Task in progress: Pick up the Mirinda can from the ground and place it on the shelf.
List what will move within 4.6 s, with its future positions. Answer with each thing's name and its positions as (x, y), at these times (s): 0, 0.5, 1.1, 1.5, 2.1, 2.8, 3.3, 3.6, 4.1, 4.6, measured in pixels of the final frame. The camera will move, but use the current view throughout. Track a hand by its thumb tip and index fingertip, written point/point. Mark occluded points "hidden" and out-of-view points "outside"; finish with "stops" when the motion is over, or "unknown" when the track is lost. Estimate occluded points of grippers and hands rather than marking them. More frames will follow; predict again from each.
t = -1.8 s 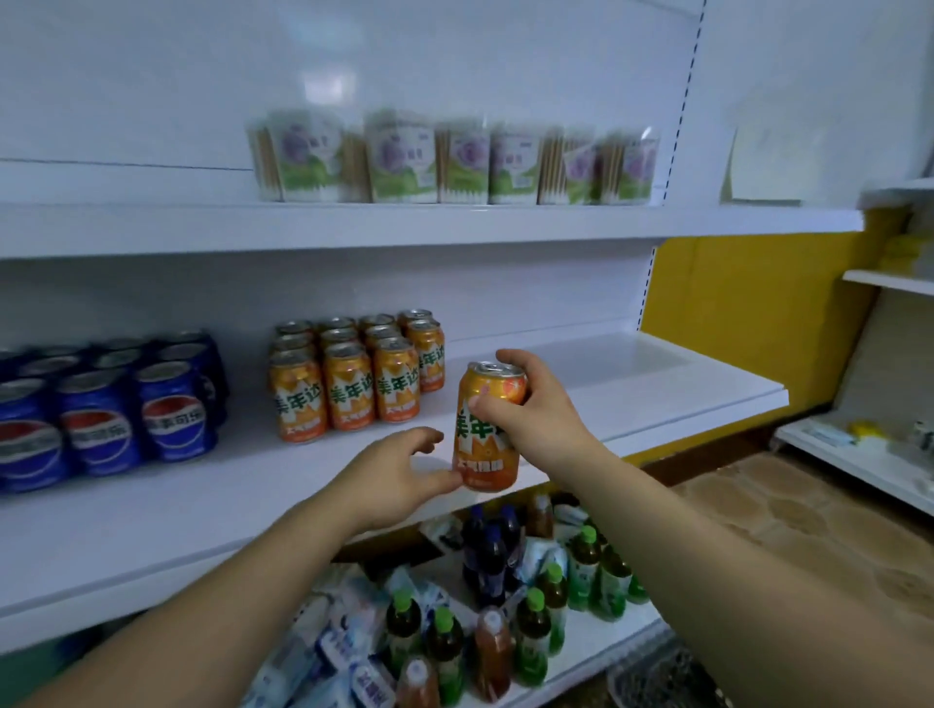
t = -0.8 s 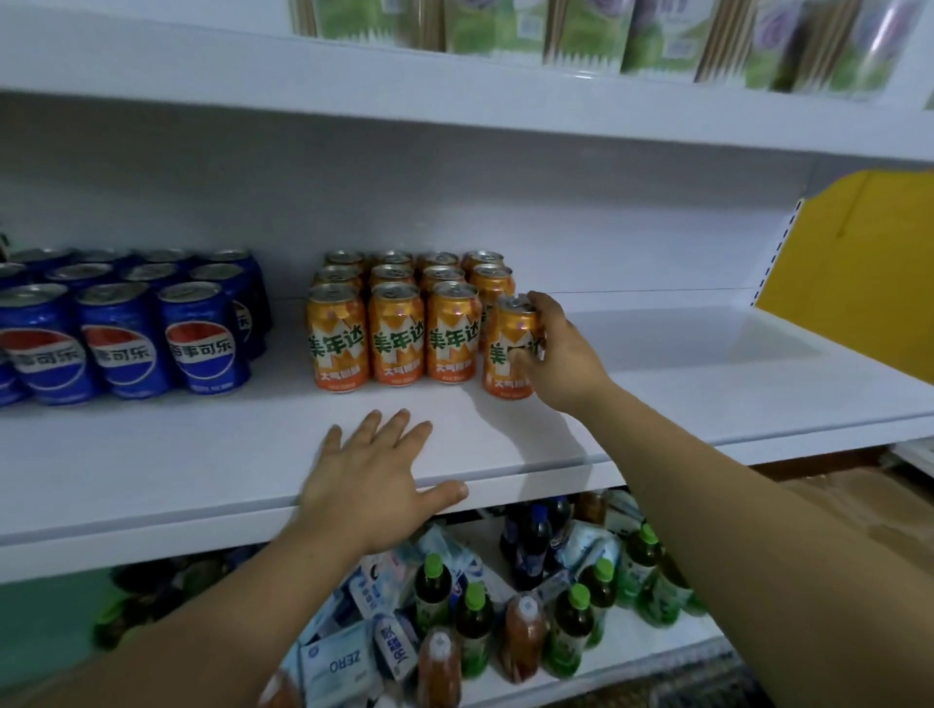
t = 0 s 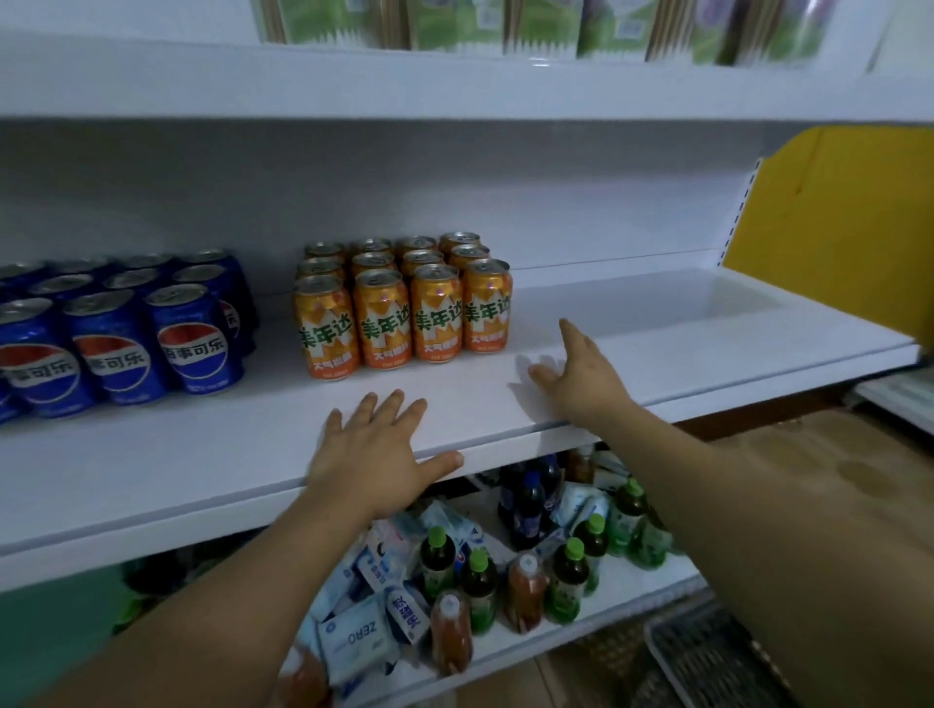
orange Mirinda can: hidden outside outside outside outside (428, 429) (338, 378) (349, 356) stops
left hand: (459, 448)/(421, 390) outside/(619, 614) outside outside outside/(661, 683) (416, 509)/(402, 429) (280, 477)/(272, 414) (282, 475)/(272, 413) (276, 474)/(264, 416) outside/(535, 647)
right hand: (531, 361)/(564, 315) (719, 634)/(752, 577) outside outside outside/(748, 683) (370, 396)/(443, 327) (280, 370)/(327, 300) (299, 349)/(349, 281) (355, 385)/(411, 330) (618, 641)/(669, 579)

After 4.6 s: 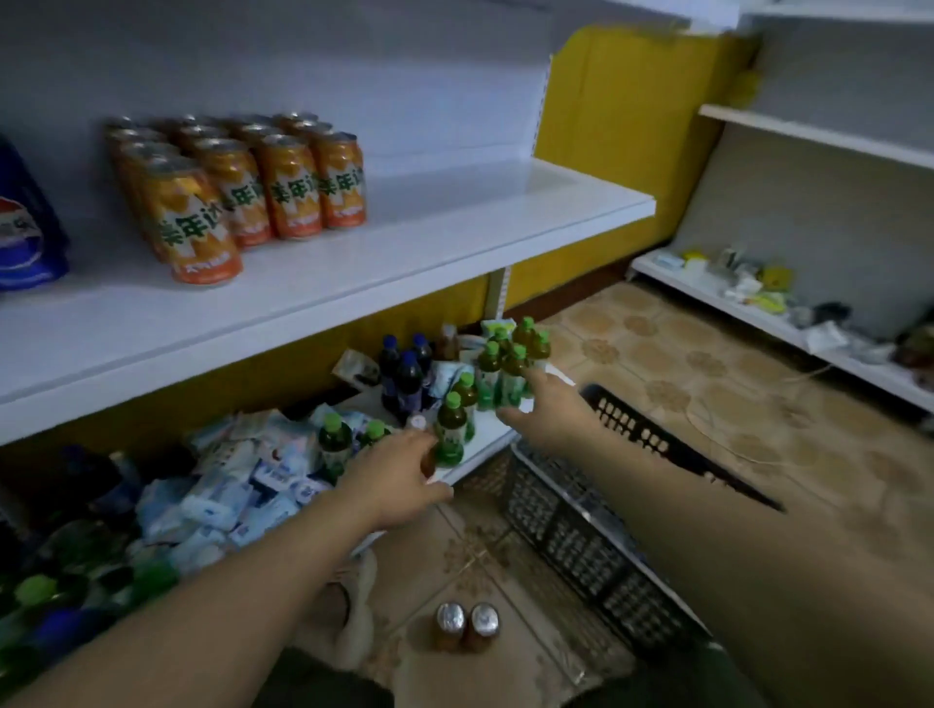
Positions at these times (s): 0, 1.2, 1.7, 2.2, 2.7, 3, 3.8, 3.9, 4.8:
orange Mirinda can: (482, 626) (493, 597) (505, 446) (387, 258) (312, 234) (278, 219) (256, 207) (254, 207) (265, 219)
left hand: (457, 483)/(438, 435) (482, 613)/(473, 584) (512, 492)/(492, 433) (346, 332)/(309, 278) (235, 333)/(195, 289) (235, 334)/(194, 287) (237, 335)/(195, 287) (235, 334)/(194, 288) (513, 474)/(492, 422)
right hand: (494, 402)/(521, 362) (489, 598)/(502, 579) (502, 428)/(521, 401) (387, 203)/(406, 184) (284, 190)/(317, 156) (245, 174)/(272, 153) (197, 236)/(266, 151) (198, 236)/(265, 150) (536, 367)/(569, 322)

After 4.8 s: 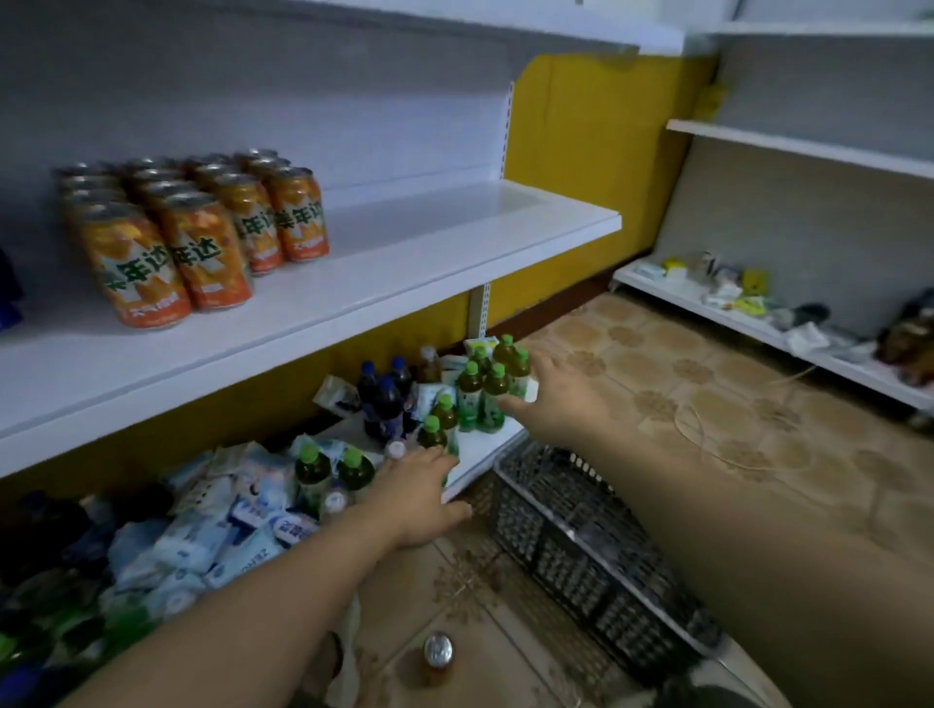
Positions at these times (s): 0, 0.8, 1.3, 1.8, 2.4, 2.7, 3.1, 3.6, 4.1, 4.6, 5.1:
orange Mirinda can: (438, 655) (442, 653) (446, 645) (475, 463) (306, 258) (282, 256) (294, 255) (295, 246) (289, 241) stops
left hand: (477, 500)/(458, 447) (425, 651)/(430, 607) (428, 650)/(422, 607) (474, 514)/(462, 448) (301, 318)/(272, 278) (236, 361)/(216, 326) (235, 363)/(215, 319) (237, 364)/(216, 320) (241, 365)/(215, 322) stops
right hand: (495, 390)/(528, 343) (439, 641)/(455, 614) (438, 639)/(451, 601) (469, 444)/(492, 411) (271, 203)/(315, 195) (240, 212)/(284, 196) (268, 240)/(305, 190) (273, 274)/(309, 204) (264, 266)/(299, 205) (257, 273)/(289, 224) (244, 273)/(286, 219)

